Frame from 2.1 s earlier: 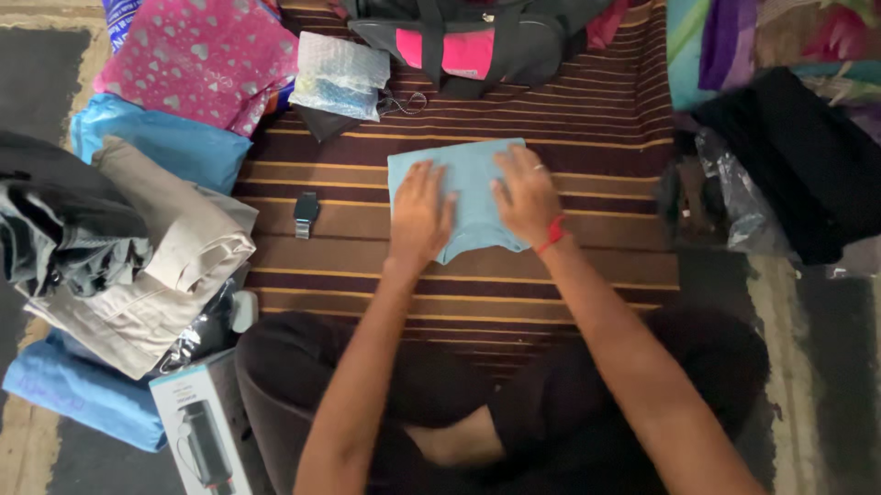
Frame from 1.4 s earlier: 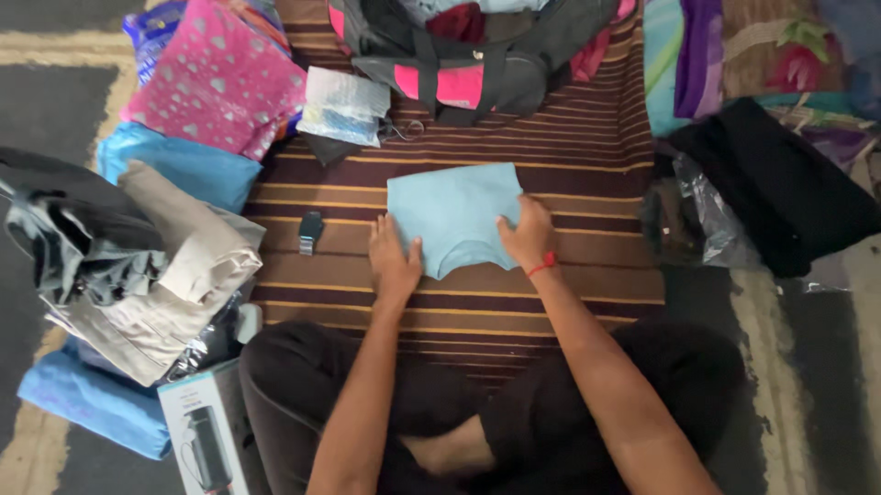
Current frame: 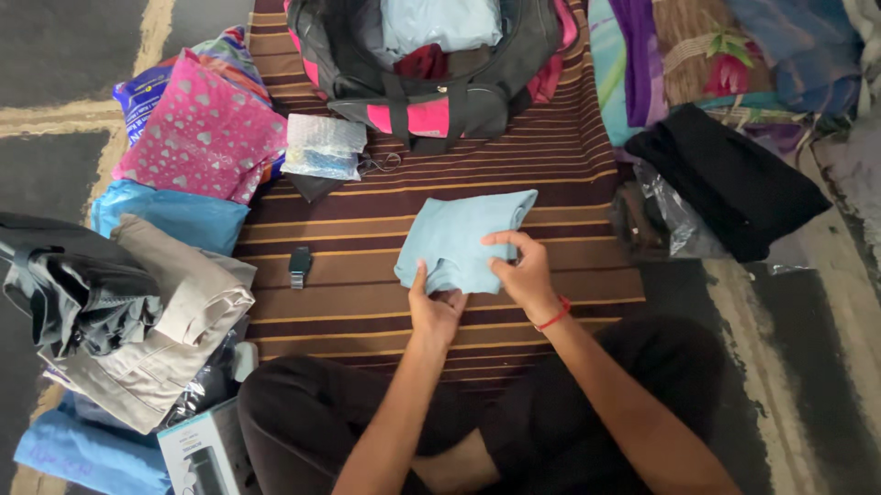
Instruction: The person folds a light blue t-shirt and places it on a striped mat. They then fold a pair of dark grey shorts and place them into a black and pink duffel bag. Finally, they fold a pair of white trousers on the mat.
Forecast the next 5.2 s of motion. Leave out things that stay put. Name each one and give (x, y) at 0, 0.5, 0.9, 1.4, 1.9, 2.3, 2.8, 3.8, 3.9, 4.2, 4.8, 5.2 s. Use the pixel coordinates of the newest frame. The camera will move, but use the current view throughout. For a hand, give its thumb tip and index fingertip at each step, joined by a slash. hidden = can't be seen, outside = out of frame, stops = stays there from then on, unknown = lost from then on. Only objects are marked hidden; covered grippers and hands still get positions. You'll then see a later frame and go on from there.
light blue t-shirt: (464, 242) (436, 263) (457, 264) (473, 257) (459, 255) (463, 260) (474, 241) (538, 179) (535, 179) (535, 186) stops
left hand: (418, 262)/(433, 268) (415, 263)/(394, 249) (419, 264)/(417, 240) (463, 290)/(433, 245) (444, 281)/(415, 238) (453, 292)/(421, 250) (453, 286)/(425, 244) (531, 215)/(497, 180) (530, 210)/(496, 181) (530, 211)/(494, 182) (512, 204)/(486, 175) (535, 185)/(512, 154)
right hand: (491, 262)/(483, 244) (511, 259)/(503, 260) (486, 259)/(478, 217) (497, 251)/(496, 215) (483, 265)/(482, 220) (485, 267)/(483, 224) (496, 256)/(501, 211) (567, 211)/(568, 178) (559, 214)/(566, 186) (572, 206)/(584, 196) (541, 204)/(547, 164) (525, 218)/(541, 176)

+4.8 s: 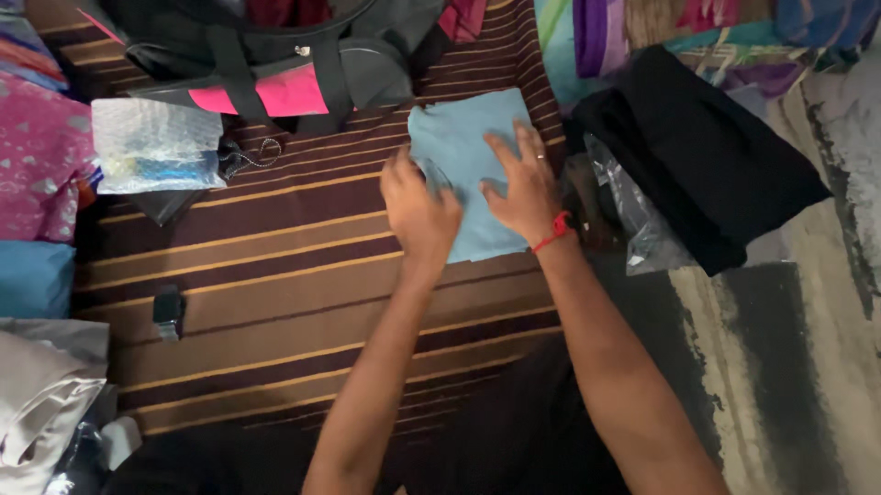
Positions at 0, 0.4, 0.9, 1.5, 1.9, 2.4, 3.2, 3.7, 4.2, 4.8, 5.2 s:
dark grey shorts: outside outside outside outside outside (185, 234) (345, 253) (335, 247) (345, 239) (325, 254) (336, 275)
left hand: (450, 192)/(413, 156) (478, 160)/(446, 120) (369, 322)/(350, 269) outside outside (317, 322)/(265, 287) (314, 273)/(258, 260) (327, 272)/(271, 237) (314, 267)/(300, 255) (327, 276)/(274, 236) (295, 268)/(299, 239)
right hand: (486, 188)/(488, 137) (470, 200)/(484, 145) (421, 298)/(396, 244) (401, 311)/(350, 271) (395, 315)/(345, 277) (401, 223)/(380, 212) (395, 245)/(415, 200) (369, 223)/(384, 201) (409, 222)/(402, 199) (351, 247)/(363, 220) (370, 264)/(360, 244)

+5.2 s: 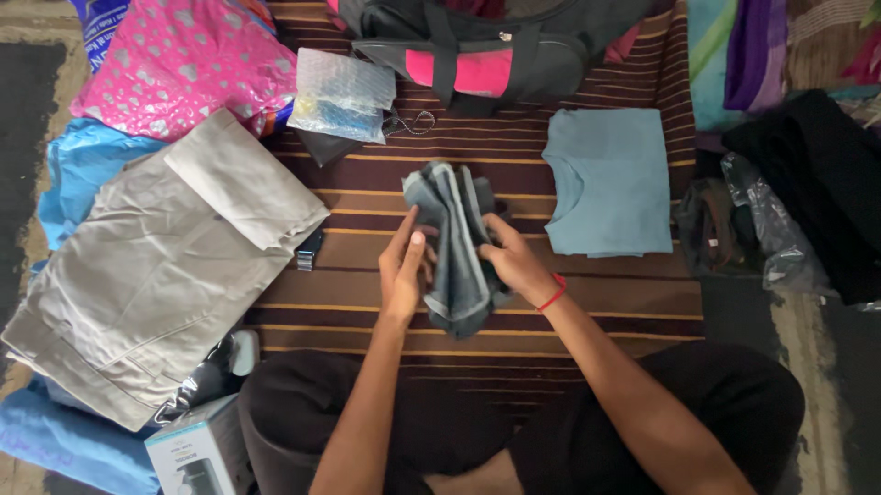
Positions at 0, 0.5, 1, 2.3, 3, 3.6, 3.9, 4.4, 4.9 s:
dark grey shorts: (456, 247) (460, 266) (457, 271) (463, 261) (434, 280) (451, 279) (480, 260) (479, 257) (473, 261)
left hand: (418, 234)/(417, 211) (496, 266)/(448, 207) (501, 251)/(457, 206) (485, 214)/(452, 168) (438, 243)/(399, 224) (429, 293)/(405, 245) (433, 292)/(442, 239) (453, 287)/(451, 252) (452, 296)/(446, 234)
right hand: (478, 246)/(469, 227) (491, 239)/(467, 242) (492, 234)/(485, 255) (487, 278)/(504, 267) (475, 286)/(494, 265) (487, 314)/(499, 257) (524, 267)/(521, 237) (523, 268)/(516, 250) (507, 270)/(501, 238)

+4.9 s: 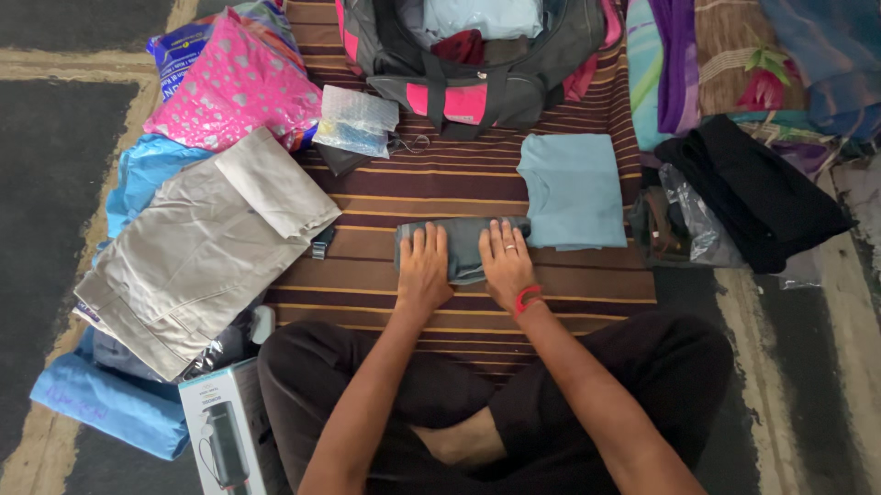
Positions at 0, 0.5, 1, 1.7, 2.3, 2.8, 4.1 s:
dark grey shorts: (463, 250) (464, 252) (468, 254) (469, 268) (464, 263) (463, 260) (460, 246)
left hand: (446, 282)/(439, 228) (448, 281)/(438, 223) (448, 260)/(447, 223) (448, 307)/(445, 245) (443, 301)/(441, 246) (434, 277)/(434, 246) (430, 252)/(429, 243)
right hand: (492, 259)/(486, 231) (488, 255)/(486, 226) (495, 291)/(493, 234) (499, 317)/(487, 246) (492, 283)/(482, 242) (489, 280)/(484, 240) (498, 247)/(492, 234)

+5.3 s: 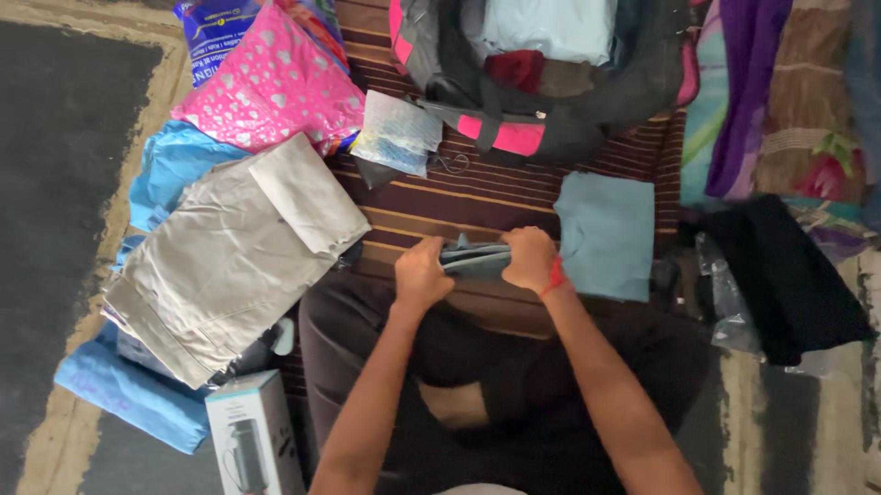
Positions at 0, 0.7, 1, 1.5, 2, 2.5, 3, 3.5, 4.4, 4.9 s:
dark grey shorts: (475, 260) (477, 256) (489, 258) (488, 238) (502, 235) (530, 227) (540, 214) (536, 146) outside (641, 5)
left hand: (444, 269)/(445, 244) (458, 288)/(446, 217) (470, 264)/(480, 236) (474, 261)/(467, 237) (509, 244)/(501, 225) (531, 268)/(503, 220) (539, 269)/(501, 213) (532, 191)/(512, 152) outside (622, 31)/(609, 16)
right hand: (510, 264)/(502, 244) (509, 264)/(502, 240) (511, 259)/(505, 244) (492, 254)/(491, 209) (508, 199)/(525, 168) (538, 185)/(553, 164) (550, 171)/(568, 146) (546, 152)/(554, 137) (659, 33)/(672, 33) (652, 15)/(663, 17)

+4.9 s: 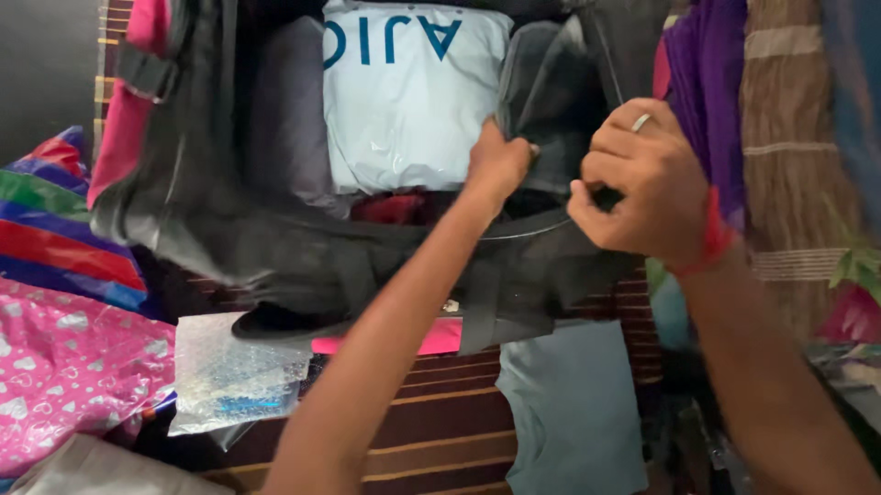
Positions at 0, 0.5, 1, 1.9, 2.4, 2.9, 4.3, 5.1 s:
white trousers: (103, 470) (103, 470) (103, 470) (103, 470) outside outside (346, 493) (330, 473)
left hand: (530, 149)/(506, 123) (543, 150)/(545, 86) (544, 138)/(517, 69) outside outside outside outside (223, 484)/(243, 459)
right hand: (577, 186)/(597, 193) (561, 183)/(584, 201) (551, 248)/(562, 233) outside outside (451, 484)/(454, 466) (489, 445)/(494, 410) (507, 438)/(525, 391)

